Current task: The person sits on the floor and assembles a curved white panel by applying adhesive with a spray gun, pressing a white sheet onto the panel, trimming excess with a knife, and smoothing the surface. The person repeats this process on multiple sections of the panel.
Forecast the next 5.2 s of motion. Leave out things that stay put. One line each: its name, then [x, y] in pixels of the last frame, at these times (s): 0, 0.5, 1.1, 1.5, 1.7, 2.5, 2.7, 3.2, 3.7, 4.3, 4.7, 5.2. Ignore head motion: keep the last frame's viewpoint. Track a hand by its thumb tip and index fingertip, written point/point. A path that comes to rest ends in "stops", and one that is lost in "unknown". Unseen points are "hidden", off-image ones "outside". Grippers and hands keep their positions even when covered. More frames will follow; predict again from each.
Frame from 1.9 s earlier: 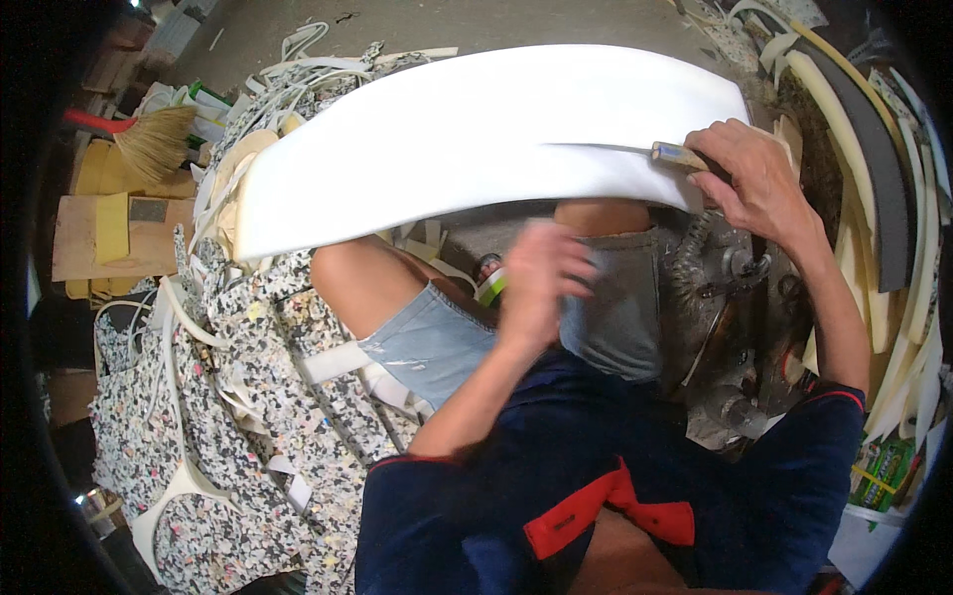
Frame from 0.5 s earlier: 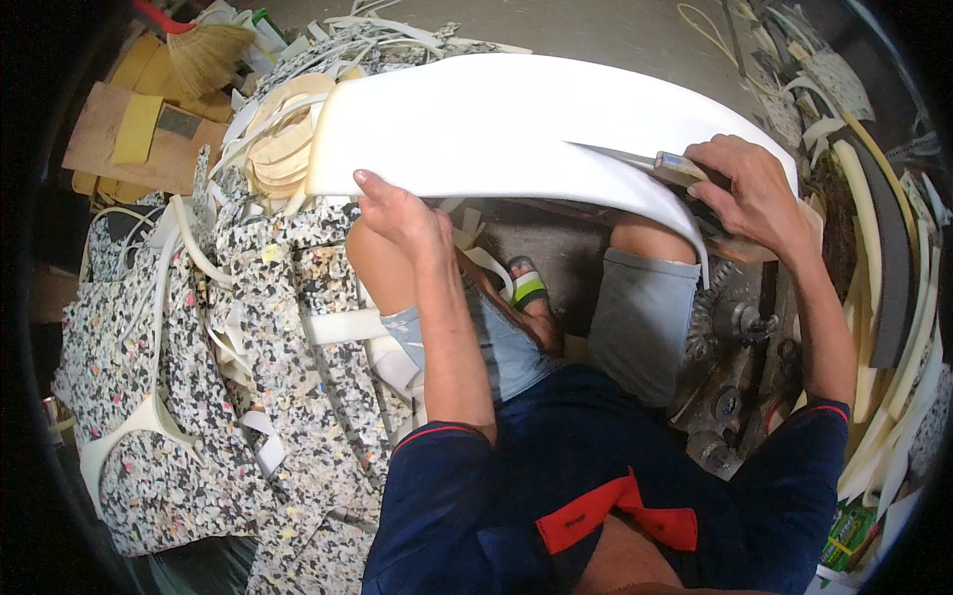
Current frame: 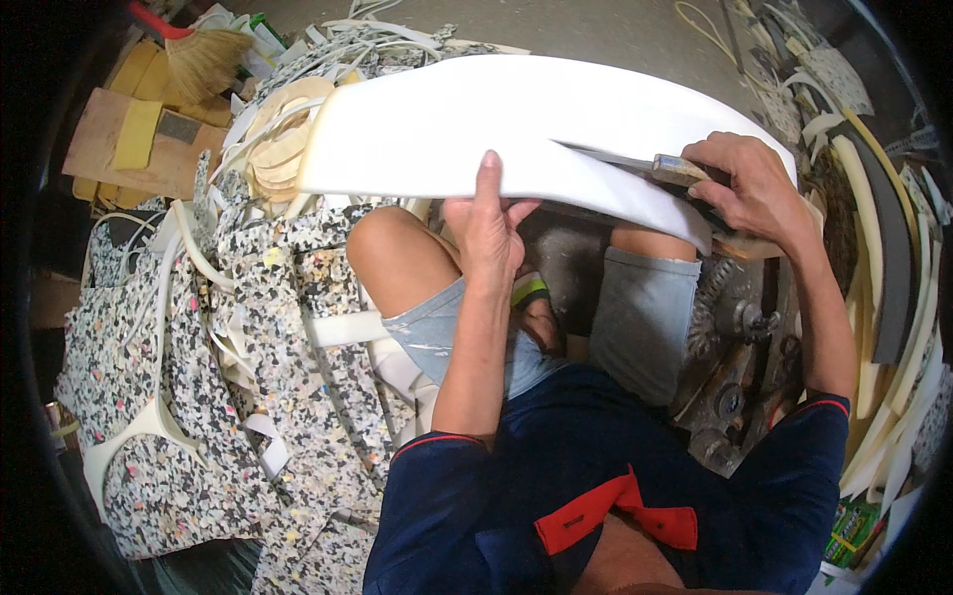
curved wooden panel covered with white foam: [536, 131] [536, 132] [530, 130] [530, 127] [530, 125] [661, 140] stops
long knife with wooden handle: [652, 165] [646, 162] [591, 143] [554, 135] [525, 129] [693, 85] [819, 241] [770, 350] [708, 436] stops
tapered white foam strip: hidden hidden hidden hidden hidden [491, 181] [582, 165] [739, 208] [849, 259] [837, 232] [829, 225] [827, 225]
left hand: [483, 155]/[485, 150] [504, 164]/[496, 155] [436, 158]/[440, 151] [340, 172]/[355, 153] [343, 172]/[359, 153] [384, 185]/[388, 169] [498, 165]/[492, 150] [716, 208]/[706, 177] [844, 280]/[839, 257] [768, 226]/[778, 215] stops
right hand: [701, 187]/[694, 157] [692, 185]/[687, 155] [641, 166]/[635, 140] [606, 157]/[602, 131] [585, 143]/[576, 122] [739, 193]/[746, 153] [780, 326]/[789, 316] [649, 489]/[656, 490] [849, 314]/[838, 283] [835, 233]/[831, 232] stops

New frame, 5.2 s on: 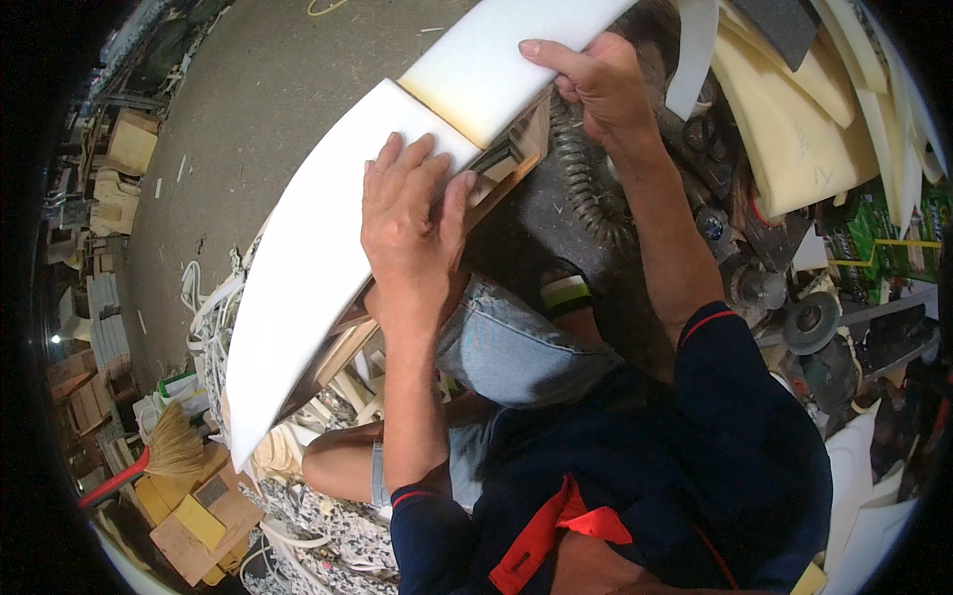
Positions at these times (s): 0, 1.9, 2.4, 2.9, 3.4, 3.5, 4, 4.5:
long knife with wooden handle: [681, 354] [681, 354] [681, 354] [681, 354] [681, 354] [681, 354] [681, 354] [710, 391]
tapered white foam strip: [521, 45] [540, 29] [569, 19] [583, 13] outside [600, 24] [583, 68] [612, 49]
left hand: [460, 178]/[447, 159] [509, 175]/[484, 91] [536, 165]/[501, 73] [550, 189]/[496, 63] [481, 199]/[444, 86] [482, 200]/[448, 89] [534, 183]/[568, 91] [586, 85]/[553, 20]
right hand: [528, 50]/[537, 51] [527, 55]/[532, 53] [530, 65]/[531, 62] [619, 70]/[656, 40] [478, 160]/[479, 47] [471, 162]/[462, 55] [698, 347]/[704, 331] [704, 383]/[714, 363]

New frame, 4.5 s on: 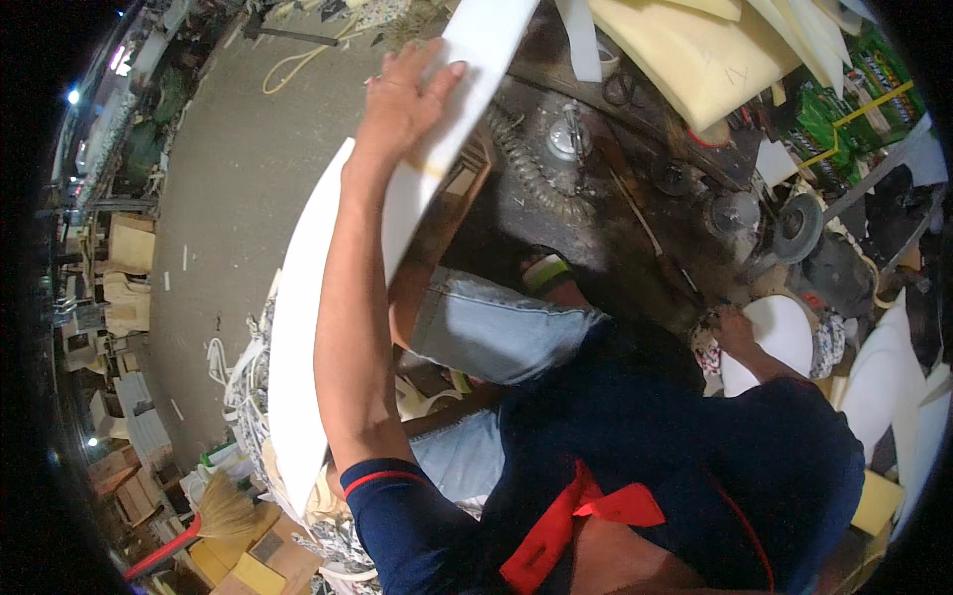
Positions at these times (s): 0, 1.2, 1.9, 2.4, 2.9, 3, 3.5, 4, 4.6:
long knife with wooden handle: [706, 321] [576, 134] [552, 126] [560, 130] [474, 90] [483, 93] [588, 214] [631, 275] [631, 275]
tapered white foam strip: [484, 45] [494, 33] [497, 30] [498, 29] [518, 21] [548, 23] [779, 190] [578, 207] [433, 390]
left hand: [470, 81]/[434, 41] [466, 33]/[456, 31] [464, 33]/[454, 38] [458, 34]/[451, 36] [491, 11]/[486, 14] [529, 7]/[524, 10] [736, 291]/[748, 275] [539, 259]/[524, 229] [391, 297]/[311, 282]
right hand: [715, 328]/[719, 305] [589, 173]/[572, 134] [568, 158]/[556, 128] [577, 164]/[564, 128] [519, 124]/[504, 88] [534, 131]/[522, 93] [680, 307]/[682, 297] [677, 320]/[684, 313] [339, 244]/[289, 195]

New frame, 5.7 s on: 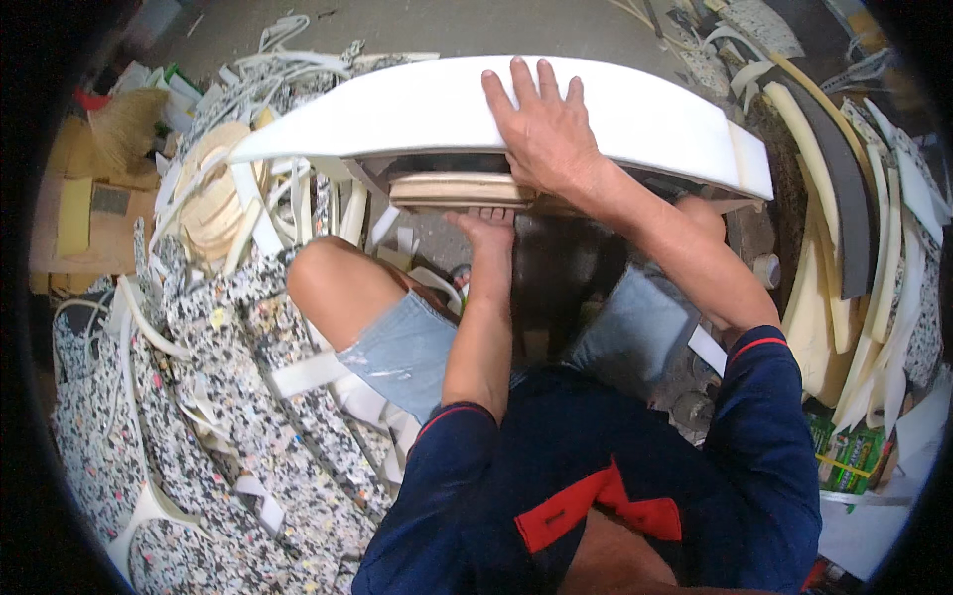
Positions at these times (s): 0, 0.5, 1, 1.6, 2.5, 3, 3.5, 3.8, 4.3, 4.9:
curved wooden panel covered with white foam: [484, 134] outside [616, 32] [582, 61] [541, 70] [538, 68] [537, 66] [527, 84] [515, 71] [509, 80]
tapered white foam strip: [709, 351] [709, 351] [709, 351] [709, 351] [709, 351] [780, 324] [836, 353] [630, 360] [573, 297] [598, 291]
metal spray gun: [705, 275] [705, 275] [705, 275] [705, 275] [700, 283] [761, 275] [788, 192] [614, 194] [512, 123] [568, 120]
left hand: [439, 210]/[477, 190] [374, 96]/[393, 55] outside [618, 138]/[584, 118] [491, 171]/[461, 160] [367, 157]/[347, 145] [363, 163]/[360, 155] [367, 167]/[361, 159] stops
right hand: [520, 132]/[493, 72] outside [697, 71]/[694, 62] [581, 166]/[581, 176] [687, 292]/[703, 300] [768, 293]/[761, 299] [830, 224]/[812, 204] [661, 170]/[632, 199] [524, 105]/[529, 127] [603, 82]/[587, 129]

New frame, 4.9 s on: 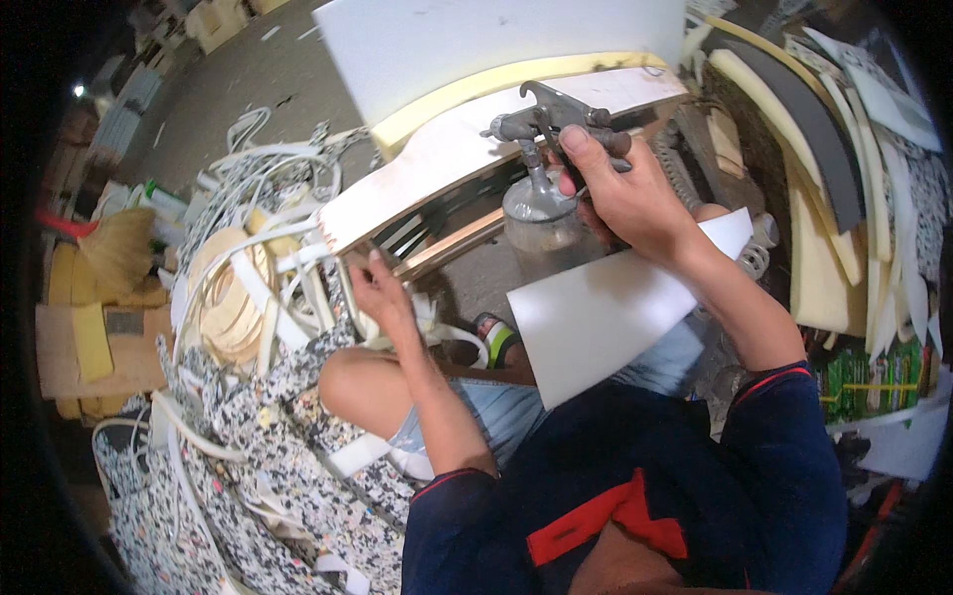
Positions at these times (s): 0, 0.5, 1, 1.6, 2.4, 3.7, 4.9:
curved wooden panel covered with white foam: [476, 134] [486, 133] [494, 115] [489, 121] [481, 129] [500, 123] [480, 139]
tapered white foam strip: [610, 315] [679, 248] [715, 219] [738, 211] [672, 317] [560, 395] [652, 332]
metal spray gun: [543, 176] [652, 132] [701, 124] [726, 137] [618, 196] [454, 255] [590, 206]
left hand: [372, 254]/[367, 249] [364, 256]/[361, 249] [358, 258]/[350, 255] [359, 256]/[353, 254] [391, 264]/[376, 261] [407, 283]/[381, 268] [401, 286]/[380, 267]
right hand: [564, 132]/[562, 176] [679, 93]/[669, 141] [727, 92]/[720, 139] [739, 104]/[738, 143] [654, 143]/[641, 189] [435, 177]/[455, 224] [607, 154]/[610, 202]

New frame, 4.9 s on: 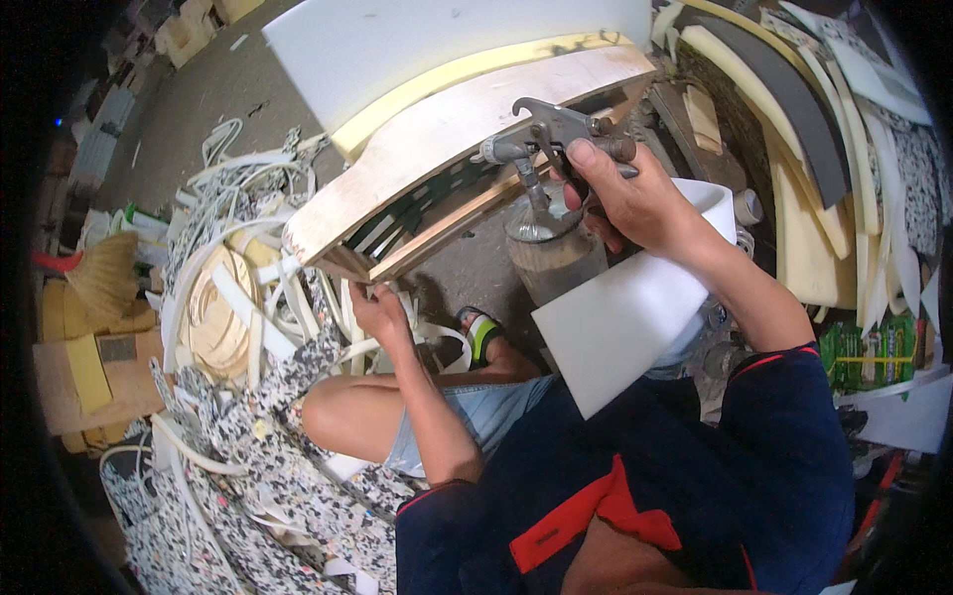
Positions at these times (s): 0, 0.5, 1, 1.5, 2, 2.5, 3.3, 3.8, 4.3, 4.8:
curved wooden panel covered with white foam: [447, 134] [455, 112] [456, 112] [463, 122] [448, 130] [458, 112] [504, 131] [504, 131] [504, 131] [497, 127]
tapered white foam strip: [625, 324] [845, 163] [907, 169] [899, 365] [681, 356] [839, 260] [718, 304] [702, 314] stops
metal spray gun: [548, 201] [690, 125] [701, 112] [694, 136] [587, 221] [800, 185] [699, 218] [693, 231] [744, 233] [744, 233]
left hand: [379, 288]/[357, 271] [374, 285]/[353, 274] [374, 285]/[351, 274] [382, 278]/[347, 277] [381, 279]/[349, 274] [452, 245]/[446, 244] [487, 246]/[441, 217] [491, 255]/[445, 233] [540, 19]/outside [465, 23]/[448, 4]
right hand: [564, 144]/[574, 192] [703, 89]/[700, 133] [712, 76]/[705, 113] [719, 86]/[711, 130] [607, 127]/[584, 181] [882, 149]/[849, 152] [690, 222]/[702, 214] [687, 253]/[707, 247] [681, 119]/[691, 70] outside

